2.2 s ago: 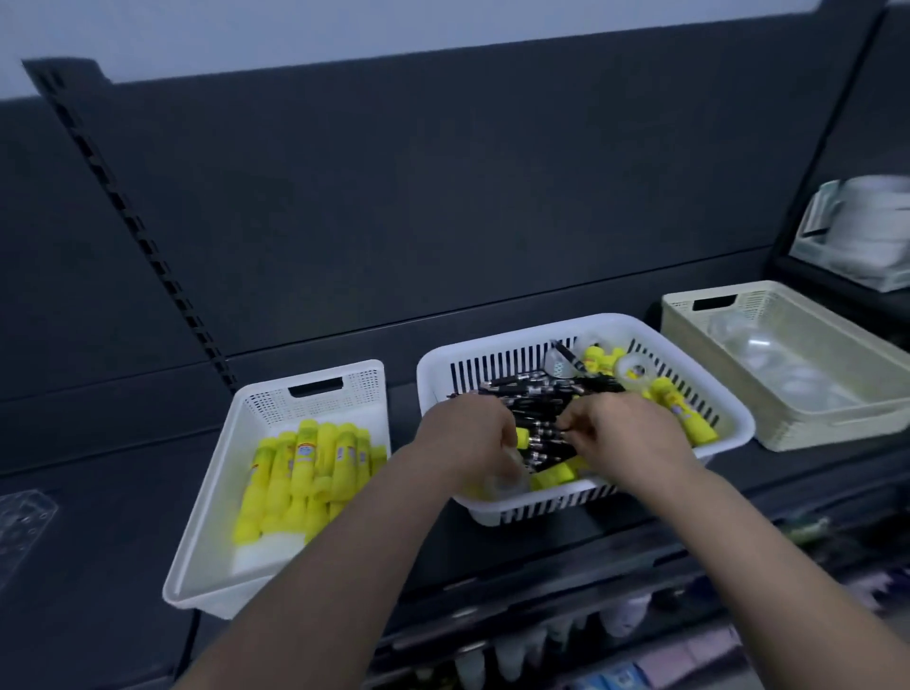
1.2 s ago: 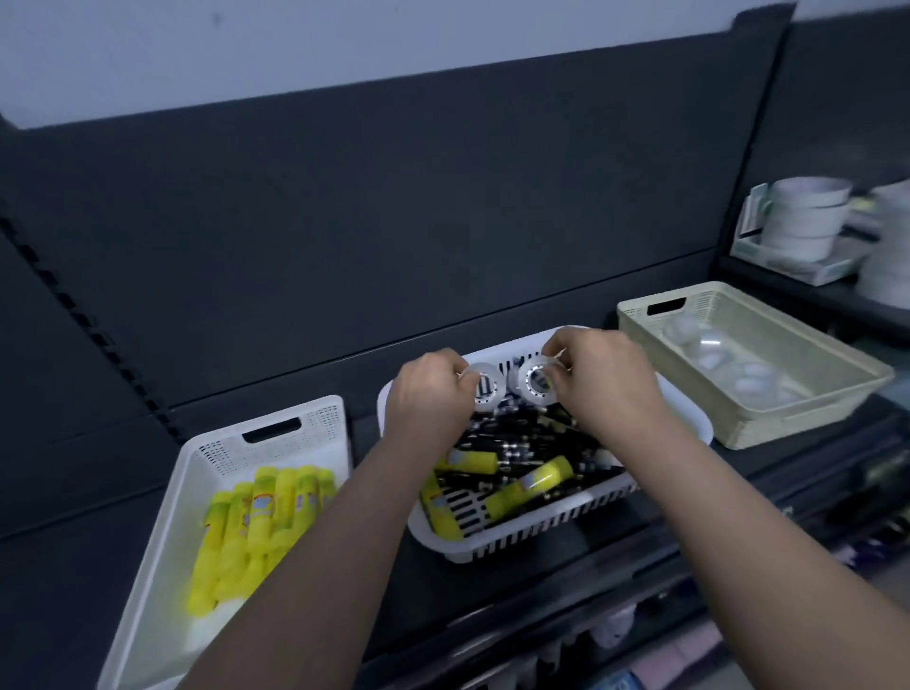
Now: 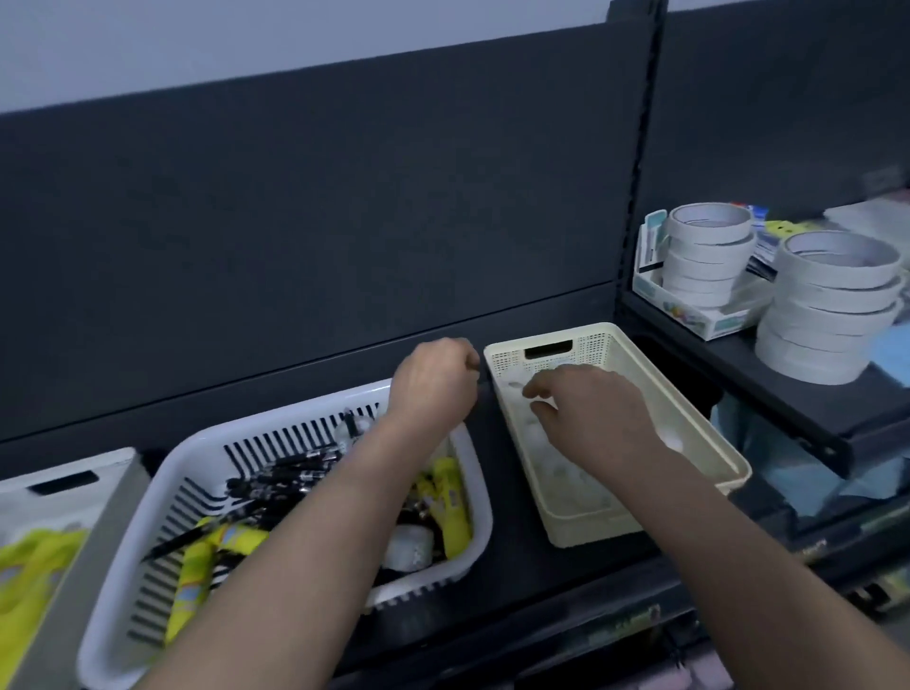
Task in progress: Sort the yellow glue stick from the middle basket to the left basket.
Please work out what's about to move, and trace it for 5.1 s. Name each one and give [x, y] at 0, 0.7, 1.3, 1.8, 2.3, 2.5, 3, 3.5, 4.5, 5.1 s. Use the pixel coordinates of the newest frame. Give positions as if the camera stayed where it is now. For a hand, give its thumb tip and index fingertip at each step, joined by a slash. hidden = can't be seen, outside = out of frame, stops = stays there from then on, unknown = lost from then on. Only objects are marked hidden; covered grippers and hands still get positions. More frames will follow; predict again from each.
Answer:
transparent tape roll: hidden [408, 453] [410, 454] [519, 429] [602, 410] hidden hidden hidden hidden hidden
transparent tape roll: [408, 548] [408, 548] [414, 548] [458, 431] [565, 412] hidden hidden hidden hidden hidden
yellow glue stick: hidden hidden hidden hidden [384, 443] [384, 443] [384, 443] [384, 443] [331, 397] [208, 423]
yellow glue stick: hidden hidden hidden hidden [400, 454] [400, 454] [400, 454] [400, 454] [397, 463] [248, 446]
left hand: [463, 364]/[474, 357] [356, 442]/[369, 439] [392, 546]/[401, 523] [449, 446]/[446, 447] [557, 414]/[559, 399] [564, 400]/[570, 386] [364, 425]/[388, 422] [300, 475]/[336, 479] [307, 423]/[299, 410] [178, 446]/[177, 431]
right hand: [533, 389]/[520, 379] [436, 471]/[421, 458] [416, 451]/[422, 438] [536, 426]/[532, 418] [626, 411]/[609, 396] [619, 396]/[601, 378] [453, 422]/[434, 418] [396, 441]/[381, 445] [379, 440]/[401, 418] [208, 421]/[212, 401]

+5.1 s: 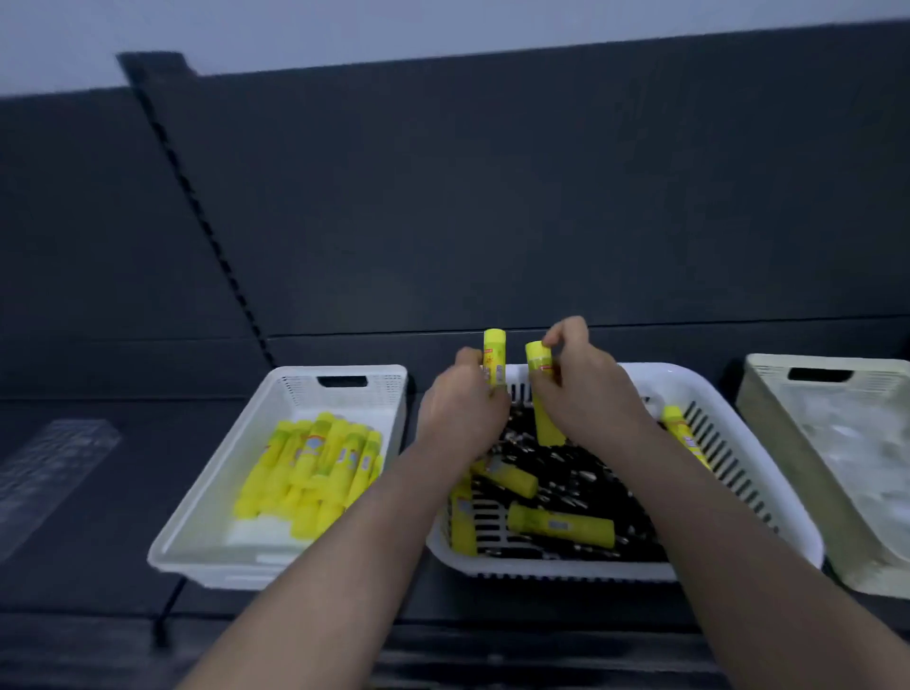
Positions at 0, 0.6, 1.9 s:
yellow glue stick: [493, 361] [307, 433] hidden
yellow glue stick: [543, 393] [356, 460] hidden
yellow glue stick: [505, 475] [505, 475] [557, 442]
left hand: [495, 376]/[485, 363] [290, 434]/[283, 423] [498, 420]/[492, 384]
right hand: [539, 361]/[549, 344] [347, 426]/[356, 408] [599, 448]/[583, 427]

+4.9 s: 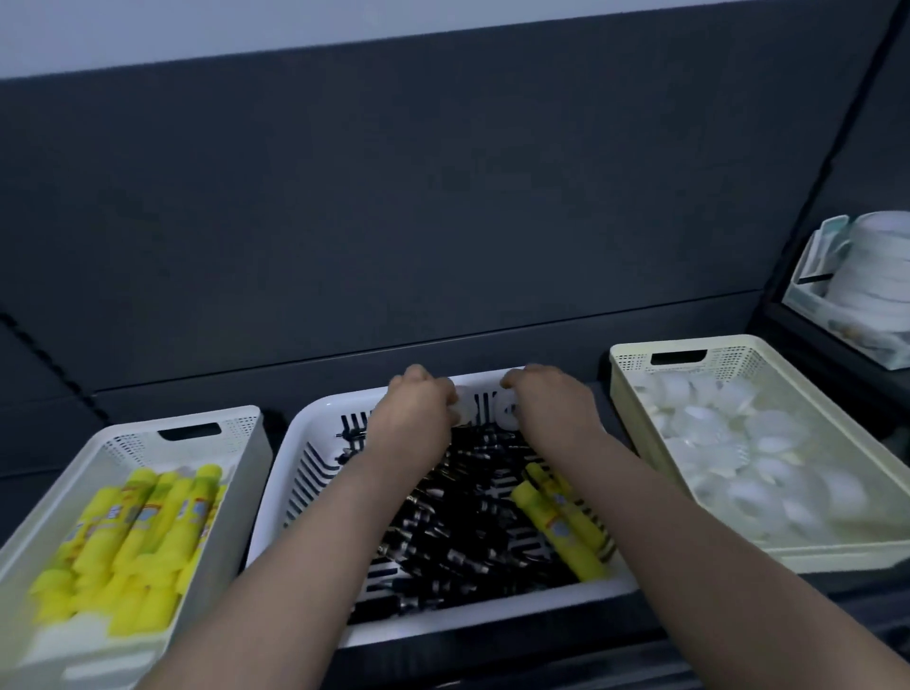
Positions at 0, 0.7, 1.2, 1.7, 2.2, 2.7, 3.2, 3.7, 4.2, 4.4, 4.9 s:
transparent tape roll: [462, 405] [663, 403] hidden hidden hidden hidden hidden hidden hidden hidden hidden
transparent tape roll: [505, 407] [765, 416] hidden hidden hidden hidden hidden hidden hidden hidden hidden
yellow glue stick: [552, 438] [552, 438] [552, 438] [564, 473] [472, 435] [381, 427] [144, 521] [99, 526] hidden hidden hidden
yellow glue stick: [557, 529] [557, 529] [557, 529] [557, 529] [554, 524] [451, 452] [203, 511] [183, 513] hidden hidden hidden
yellow glue stick: [569, 508] [569, 508] [569, 508] [569, 508] [569, 508] [569, 508] [569, 508] [569, 508] [569, 508] [569, 508] [540, 472]
left hand: [451, 404]/[452, 392] [653, 397]/[657, 390] [722, 440]/[732, 426] [559, 435]/[550, 428] [482, 414]/[442, 406] [379, 409]/[353, 398] [115, 508]/[112, 502] [54, 531]/[91, 500] [138, 470]/[178, 453] [269, 490]/[288, 475] [387, 465]/[406, 458]
right hand: [535, 404]/[510, 383] [794, 411]/[766, 393] [784, 399]/[755, 383] [665, 431]/[641, 433] [534, 502]/[550, 482] [452, 452]/[448, 411] [162, 504]/[186, 430] [140, 493]/[168, 482] [207, 470]/[205, 469] [344, 472]/[336, 469] [565, 495]/[552, 487]

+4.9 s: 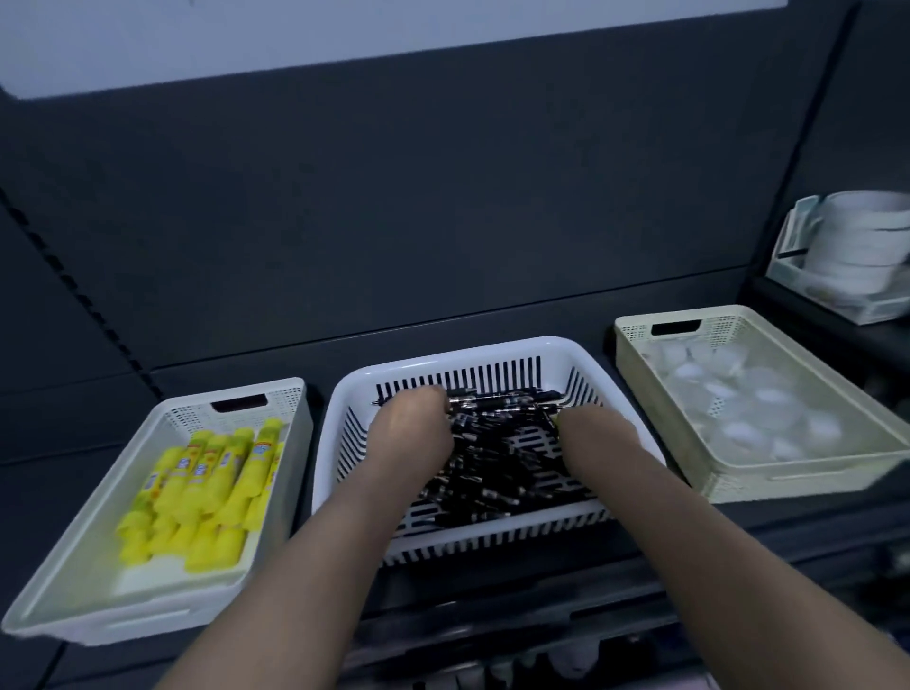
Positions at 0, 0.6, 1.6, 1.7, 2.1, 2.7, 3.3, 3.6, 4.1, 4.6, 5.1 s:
yellow glue stick: [367, 501] [367, 501] [261, 475] [250, 472] [201, 459] [190, 479] hidden hidden hidden hidden hidden
yellow glue stick: [559, 424] [541, 421] [472, 461] [467, 457] [319, 458] [248, 468] hidden hidden hidden hidden hidden
left hand: [427, 417]/[441, 412] [396, 418]/[411, 413] [398, 484]/[383, 443] [396, 470]/[384, 424] [200, 461]/[181, 427] [164, 484]/[193, 465] [366, 499]/[358, 435] [375, 464]/[375, 434] [504, 473]/[479, 441] [529, 427]/[534, 414] [734, 401]/[691, 373]
right hand: [583, 438]/[571, 435] [568, 424]/[556, 407] [458, 443]/[433, 402] [454, 437]/[428, 397] [299, 437]/[279, 391] [236, 492]/[225, 480] [439, 486]/[451, 503] [440, 479]/[447, 494] [549, 455]/[557, 436] [608, 448]/[599, 431] [824, 397]/[835, 368]

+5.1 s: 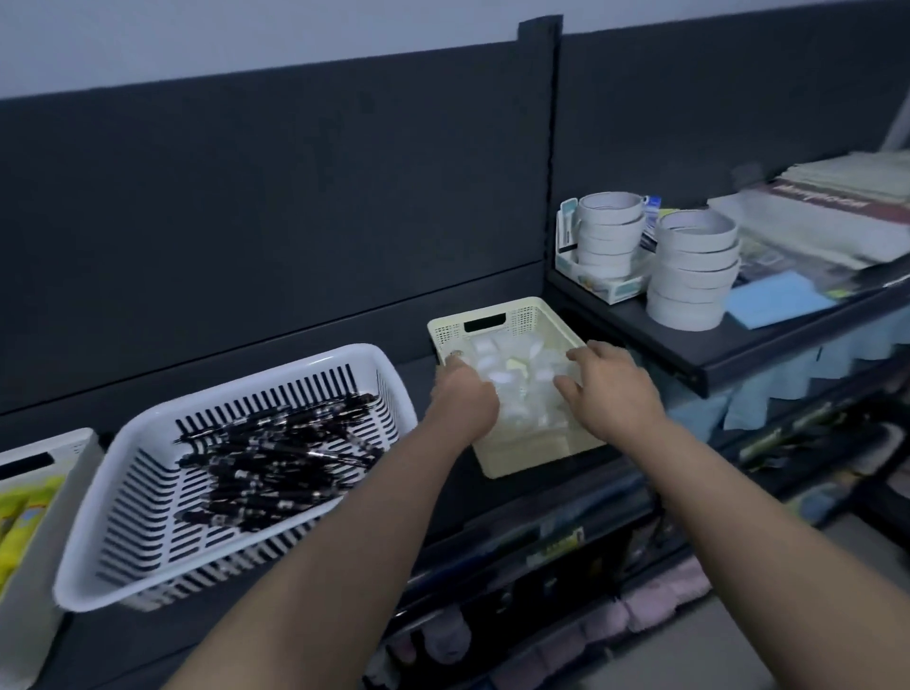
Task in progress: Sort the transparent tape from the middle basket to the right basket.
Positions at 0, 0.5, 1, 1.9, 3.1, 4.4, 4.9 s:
cream plastic basket: [520, 387] [523, 383] [456, 340] hidden hidden outside outside
left hand: [491, 387]/[470, 365] [495, 381]/[471, 363] [420, 339]/[397, 314] unknown
right hand: [559, 372]/[574, 345] [568, 357]/[577, 342] [508, 305]/[515, 284] unknown

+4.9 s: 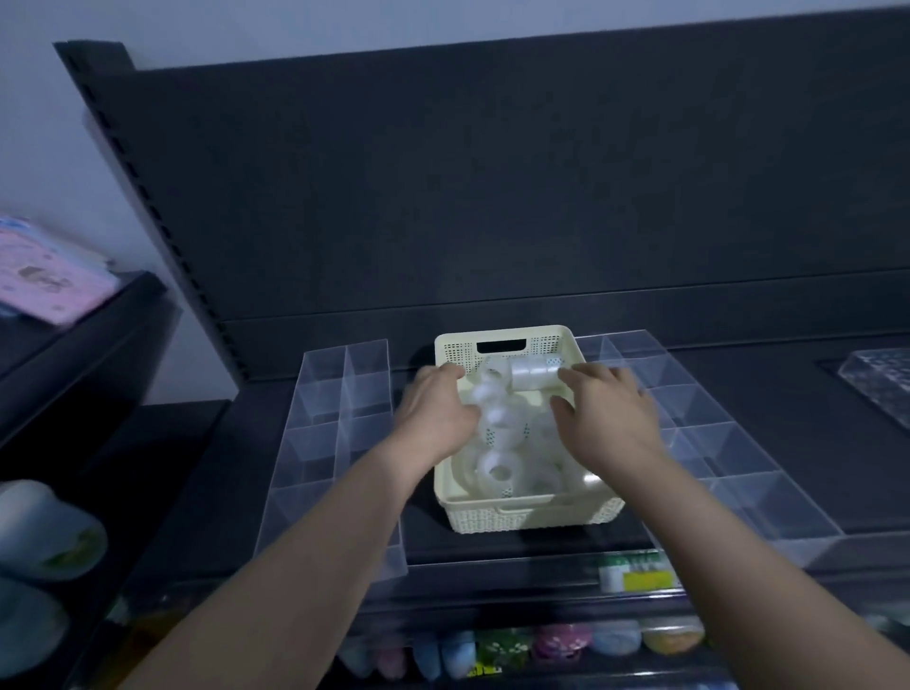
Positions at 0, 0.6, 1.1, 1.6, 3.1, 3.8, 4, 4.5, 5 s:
transparent tape roll: [489, 384] [479, 364] [411, 363] [344, 338] [330, 371] [313, 366] stops
transparent tape roll: hidden hidden [479, 391] [408, 335] [328, 344] [298, 371] [298, 387] stops
left hand: [472, 403]/[464, 368] [472, 359]/[467, 360] [402, 352]/[406, 342] [327, 327]/[333, 320] [304, 370]/[284, 373] [272, 373]/[273, 392] [271, 370]/[266, 392] [282, 347]/[296, 341] [434, 381]/[445, 371]
right hand: [558, 392]/[560, 372] [530, 382]/[509, 368] [507, 407]/[471, 381] [416, 345]/[427, 339] [326, 341]/[335, 324] [297, 365]/[303, 348] [299, 369]/[305, 367] [337, 364]/[322, 363] [514, 386]/[500, 374]

